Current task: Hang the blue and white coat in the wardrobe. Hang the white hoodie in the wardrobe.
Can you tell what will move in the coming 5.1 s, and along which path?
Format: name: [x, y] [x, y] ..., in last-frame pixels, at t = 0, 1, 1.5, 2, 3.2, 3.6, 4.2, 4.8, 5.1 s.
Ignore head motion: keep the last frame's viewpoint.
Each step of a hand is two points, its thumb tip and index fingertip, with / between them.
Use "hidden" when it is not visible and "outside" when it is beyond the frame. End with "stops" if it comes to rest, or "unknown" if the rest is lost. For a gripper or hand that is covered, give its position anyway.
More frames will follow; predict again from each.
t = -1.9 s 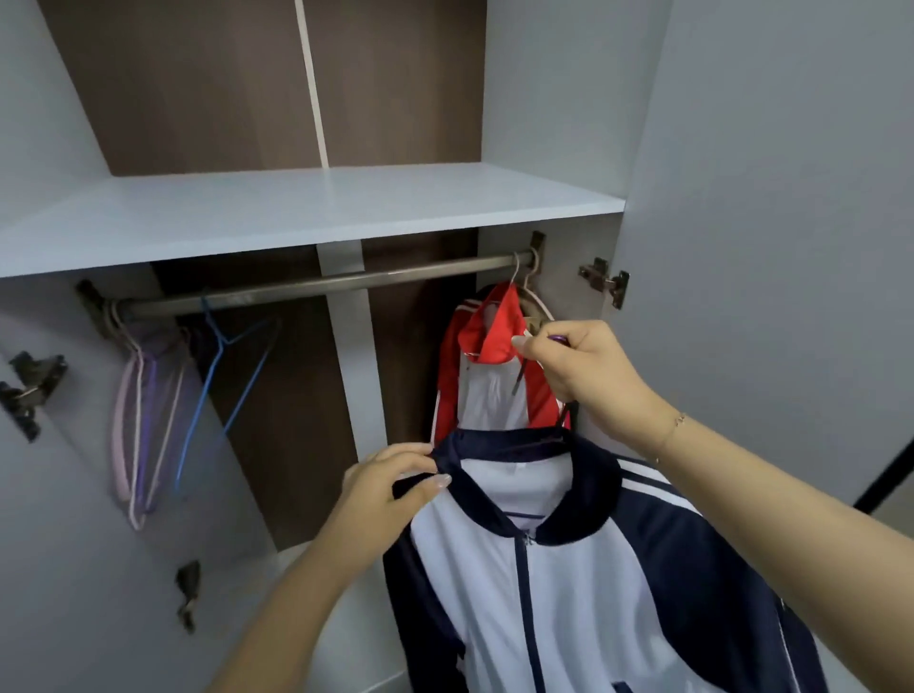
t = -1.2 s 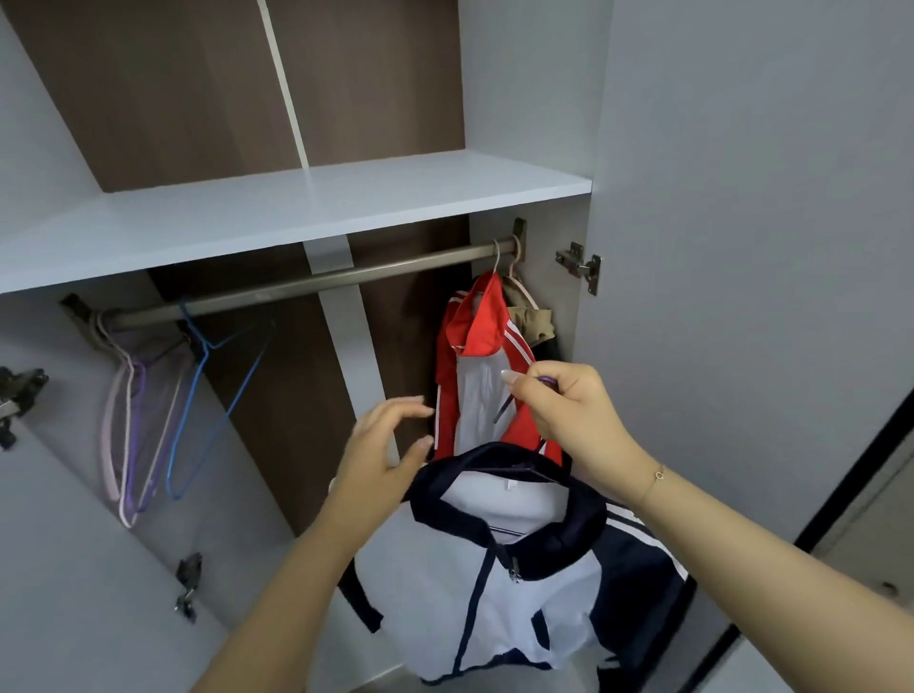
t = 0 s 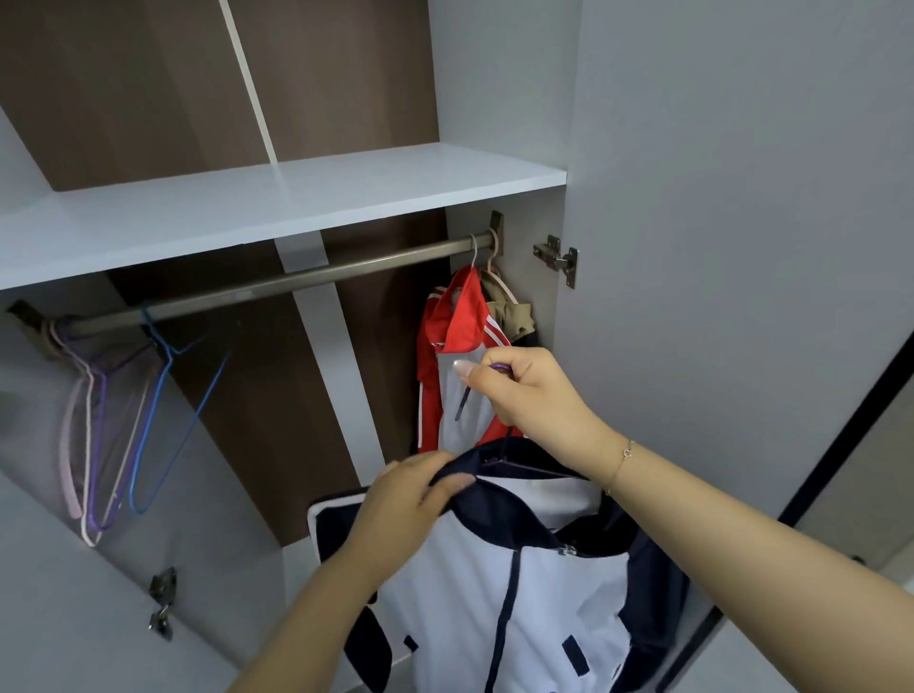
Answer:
navy and white zip jacket: [507, 586] [326, 497] [407, 334] [437, 322] hidden hidden hidden hidden hidden
purple hanger: [500, 370] [373, 316] hidden hidden [409, 285] hidden hidden hidden hidden
left hand: [474, 472]/[465, 490] [321, 387]/[335, 384] [390, 342]/[396, 335] [425, 325]/[429, 321] [585, 600]/[620, 578] unknown
right hand: [461, 362]/[496, 400] [451, 402]/[467, 435] [468, 295]/[467, 316] [456, 338]/[473, 322] outside/[673, 685] unknown

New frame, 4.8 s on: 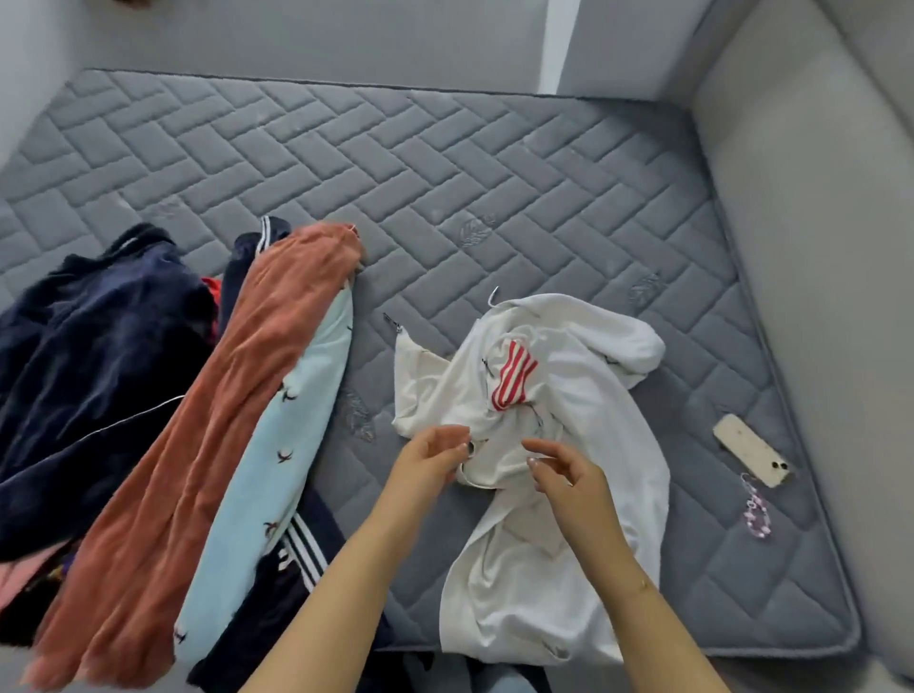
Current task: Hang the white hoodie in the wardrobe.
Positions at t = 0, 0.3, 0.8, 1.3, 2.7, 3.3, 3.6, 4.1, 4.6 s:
white hoodie with red stripes: [543, 457] [543, 457] [544, 423] [529, 479] [482, 634] outside hidden hidden hidden
left hand: [464, 449]/[468, 431] [482, 399]/[466, 390] [454, 410]/[465, 405] [394, 534]/[384, 529] [426, 631]/[415, 549] outside unknown
right hand: [530, 461]/[518, 443] [537, 390]/[536, 371] [514, 399]/[505, 368] [538, 495]/[530, 473] [474, 629]/outside unknown

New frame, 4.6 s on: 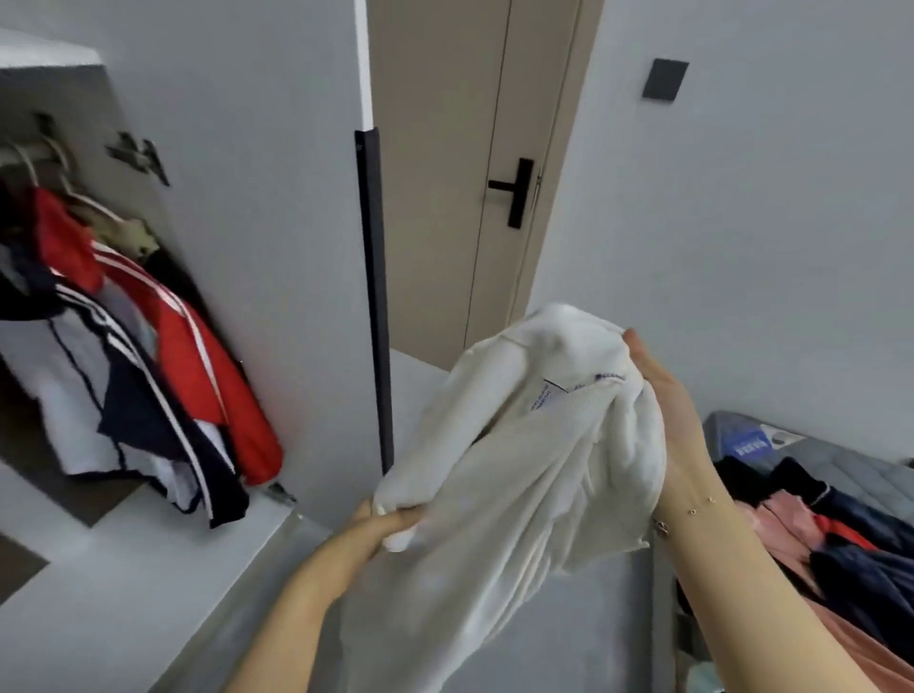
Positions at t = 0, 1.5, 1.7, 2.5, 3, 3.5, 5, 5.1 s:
white hoodie with red stripes: [507, 486] [123, 565] outside outside outside outside outside outside
left hand: [425, 505]/[418, 489] outside outside outside outside outside outside outside
right hand: [607, 322]/[553, 334] [121, 420]/[168, 388] [49, 442]/[41, 433] outside outside outside outside outside

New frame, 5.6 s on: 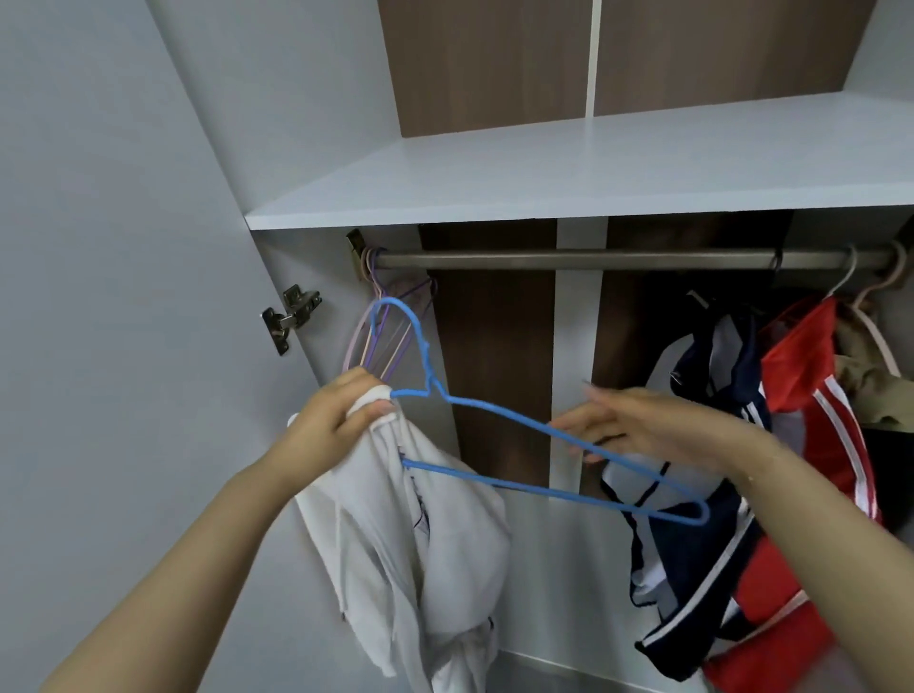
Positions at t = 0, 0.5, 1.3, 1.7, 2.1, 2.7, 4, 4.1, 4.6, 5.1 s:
white hoodie with red stripes: [407, 536] [399, 506] [481, 544] [493, 522] [479, 423] [567, 128] [583, 212] [579, 224] [509, 274] [509, 274]
blue hanger: [471, 436] [446, 320] [468, 453] [498, 382] [487, 230] outside [567, 84] [549, 110] stops
left hand: [398, 394]/[392, 406] [340, 332]/[341, 365] [400, 444]/[386, 452] [439, 391]/[430, 399] [425, 232]/[424, 249] outside [555, 125]/[533, 144] [547, 124]/[529, 146] [509, 322]/[527, 326] [418, 386]/[475, 403]
right hand: [578, 393]/[550, 426] [438, 572]/[456, 562] [595, 341]/[597, 365] [597, 390]/[598, 333] [625, 249]/[622, 236] outside [645, 70]/[661, 93] [639, 49]/[642, 73] [593, 354]/[566, 346] [633, 467]/[585, 474]

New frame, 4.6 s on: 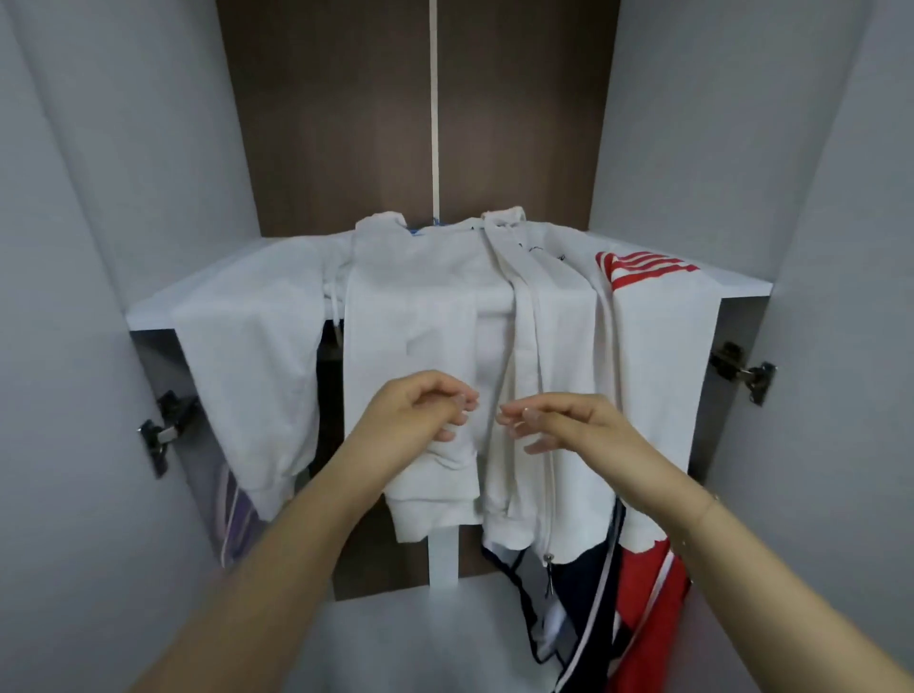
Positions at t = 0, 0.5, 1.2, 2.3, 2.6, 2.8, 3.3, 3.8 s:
white hoodie with red stripes: [457, 357] [457, 357] [449, 366] [493, 363] [508, 354] [509, 351] [506, 356] [494, 362]
left hand: [460, 396]/[479, 397] [353, 476]/[413, 482] [442, 547]/[454, 519] [521, 469]/[530, 452] [534, 470]/[542, 454] [545, 473]/[546, 457] [552, 491]/[544, 469] [509, 520]/[512, 512]
right hand: [529, 412]/[505, 410] [546, 507]/[509, 527] [562, 579]/[551, 568] [570, 488]/[568, 502] [568, 487]/[556, 491] [569, 479]/[558, 471] [563, 471]/[553, 484] [523, 531]/[521, 564]

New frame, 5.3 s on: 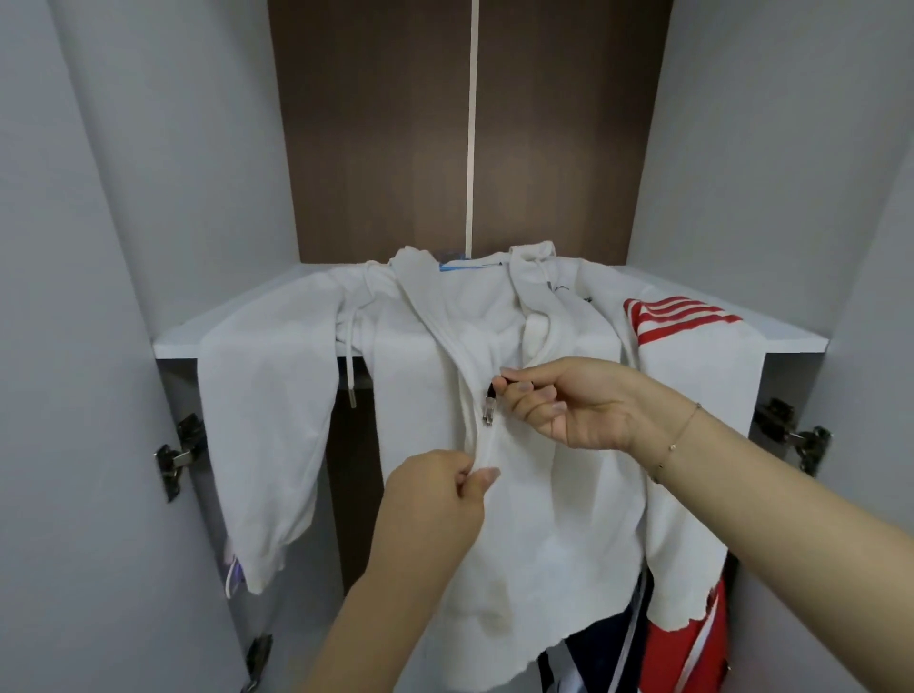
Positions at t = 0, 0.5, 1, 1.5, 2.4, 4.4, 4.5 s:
white hoodie with red stripes: [486, 436] [500, 440] [507, 409] [519, 400] [509, 392] outside outside
blue hanger: [454, 264] [454, 264] [454, 264] [454, 264] [468, 276] outside outside
left hand: [494, 460]/[457, 498] [478, 503]/[473, 513] [555, 321]/[536, 333] [533, 410]/[492, 409] [520, 326]/[498, 349] outside [477, 664]/[492, 664]
right hand: [500, 379]/[498, 383] [559, 255]/[557, 248] [560, 275]/[561, 284] [517, 252]/[520, 250] [473, 270]/[497, 280] outside outside

